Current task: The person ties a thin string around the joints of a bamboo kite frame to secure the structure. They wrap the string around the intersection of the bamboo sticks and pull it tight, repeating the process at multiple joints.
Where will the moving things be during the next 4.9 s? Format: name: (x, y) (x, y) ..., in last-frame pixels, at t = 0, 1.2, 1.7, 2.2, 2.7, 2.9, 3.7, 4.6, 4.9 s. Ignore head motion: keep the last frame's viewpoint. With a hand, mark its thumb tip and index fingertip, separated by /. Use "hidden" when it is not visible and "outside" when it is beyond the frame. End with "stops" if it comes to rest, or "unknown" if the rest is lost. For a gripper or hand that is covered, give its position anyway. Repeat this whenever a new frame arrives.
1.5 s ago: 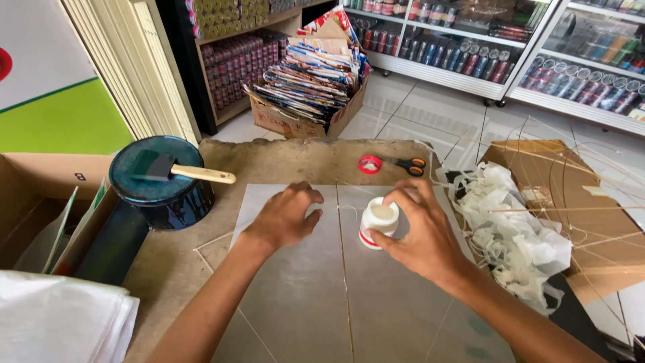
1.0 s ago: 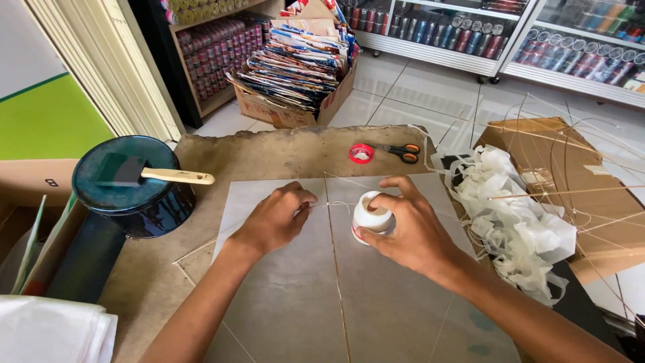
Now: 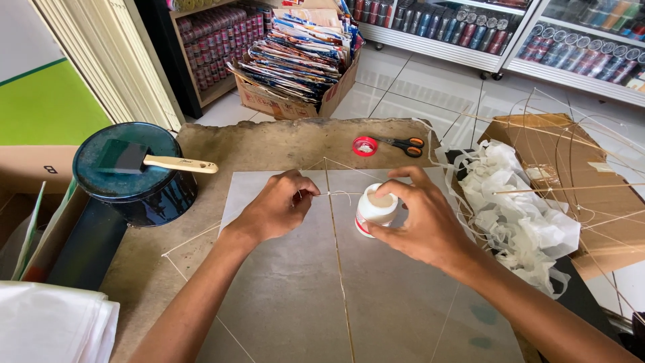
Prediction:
bamboo kite frame with string: (337, 250) (343, 237) (341, 229) (339, 232) (340, 231) (340, 232) (340, 232) (338, 233) (336, 225)
left hand: (307, 198)/(315, 197) (316, 177)/(321, 177) (317, 174)/(322, 174) (314, 172)/(322, 173) (317, 175)/(325, 174) (315, 173)/(322, 174) (317, 174)/(327, 173) (317, 176)/(327, 173) (310, 169)/(319, 167)
right hand: (370, 229)/(378, 199) (371, 183)/(364, 153) (363, 141)/(336, 125) (360, 137)/(332, 130) (365, 135)/(335, 123) (368, 144)/(336, 144) (369, 148)/(340, 144) (373, 174)/(341, 177) (373, 206)/(370, 197)

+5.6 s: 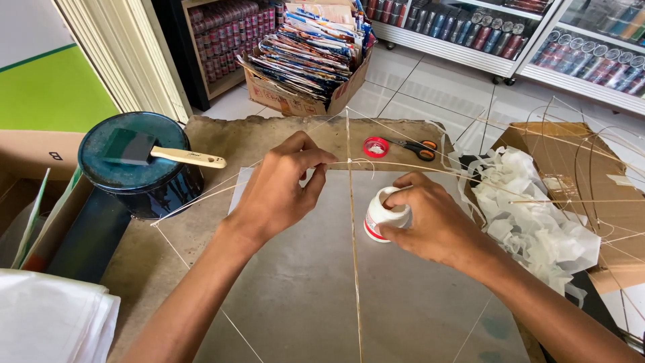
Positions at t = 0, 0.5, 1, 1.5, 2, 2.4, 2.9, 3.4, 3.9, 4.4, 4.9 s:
right hand: (377, 232)/(385, 212) (377, 235)/(384, 214) (387, 212)/(384, 182) (368, 187)/(357, 148) (371, 188)/(354, 157) (366, 196)/(352, 162) (369, 232)/(349, 226) (373, 252)/(351, 254) (383, 248)/(345, 238) (372, 214)/(343, 186) (369, 215)/(342, 181)

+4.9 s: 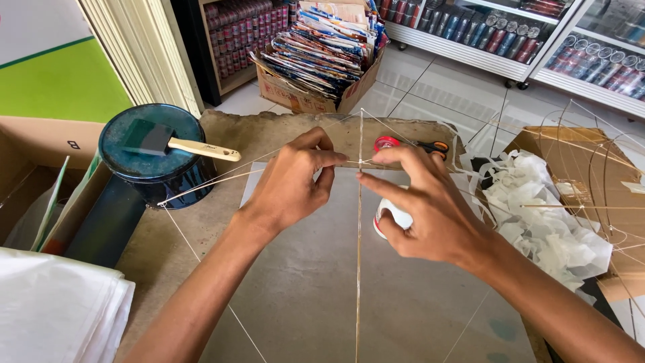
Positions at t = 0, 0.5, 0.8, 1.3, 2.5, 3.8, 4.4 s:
bamboo kite frame with string: (359, 227) (359, 228) (358, 228) (360, 227) (357, 224) (361, 200) (361, 200)
left hand: (324, 169)/(354, 160) (323, 168)/(349, 161) (322, 167)/(350, 160) (323, 167)/(351, 160) (320, 163)/(345, 154) (362, 166)/(367, 160) (361, 168)/(363, 159)
right hand: (382, 213)/(357, 178) (395, 260)/(360, 254) (392, 270)/(360, 270) (393, 259)/(364, 251) (387, 218)/(387, 185) (409, 135)/(407, 117) (369, 254)/(375, 229)

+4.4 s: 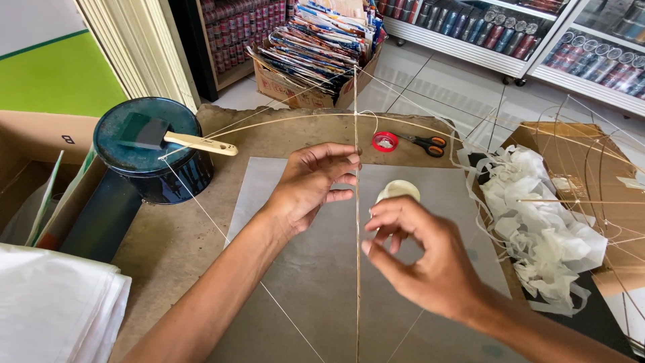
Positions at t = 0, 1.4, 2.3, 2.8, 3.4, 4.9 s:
left hand: (357, 161)/(359, 152) (356, 175)/(367, 152) stops
right hand: (364, 246)/(370, 221) (360, 249)/(377, 216) (391, 225)/(394, 206) (388, 226)/(399, 212) (384, 216)/(378, 182) (378, 236)/(366, 209)

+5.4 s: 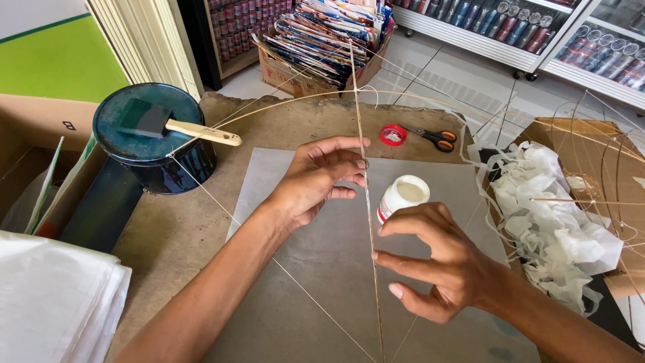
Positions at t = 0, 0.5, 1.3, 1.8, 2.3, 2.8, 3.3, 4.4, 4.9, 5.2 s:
left hand: (362, 167)/(372, 146) (356, 163)/(367, 141) (356, 161)/(366, 141) (356, 163)/(365, 141) (355, 162)/(364, 140) (354, 161)/(364, 140) (355, 164)/(365, 142) (356, 155)/(365, 147) (354, 154)/(363, 145) (352, 151)/(361, 143)
right hand: (396, 284)/(377, 260) (388, 250)/(372, 223) (385, 244)/(363, 201) (396, 283)/(366, 246) (401, 306)/(369, 270) (405, 301)/(375, 273) (390, 233)/(364, 206) (384, 211)/(360, 172) (400, 227)/(374, 193) (414, 213)/(412, 194)

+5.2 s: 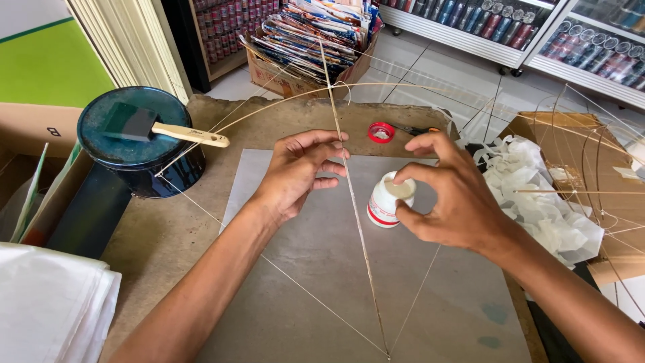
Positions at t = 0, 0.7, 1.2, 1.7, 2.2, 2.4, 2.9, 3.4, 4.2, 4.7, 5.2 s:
bamboo kite frame with string: (349, 176) (364, 153) (370, 153) (356, 139) (339, 133) (338, 136) (338, 137) (336, 135) stops
left hand: (339, 148)/(348, 140) (356, 121)/(363, 114) (364, 120)/(373, 116) (350, 102)/(359, 97) (329, 90)/(339, 97) (329, 90)/(338, 99) (328, 87)/(341, 95) (326, 89)/(336, 97) (326, 82)/(341, 83) stops
right hand: (402, 208)/(399, 188) (380, 216)/(390, 198) (385, 216)/(391, 192) (370, 241)/(361, 232) (349, 235)/(347, 222) (347, 235)/(345, 224) (359, 246)/(351, 229) (353, 230)/(345, 204) (354, 229)/(340, 197) (361, 270)/(351, 250) (364, 278)/(348, 253)

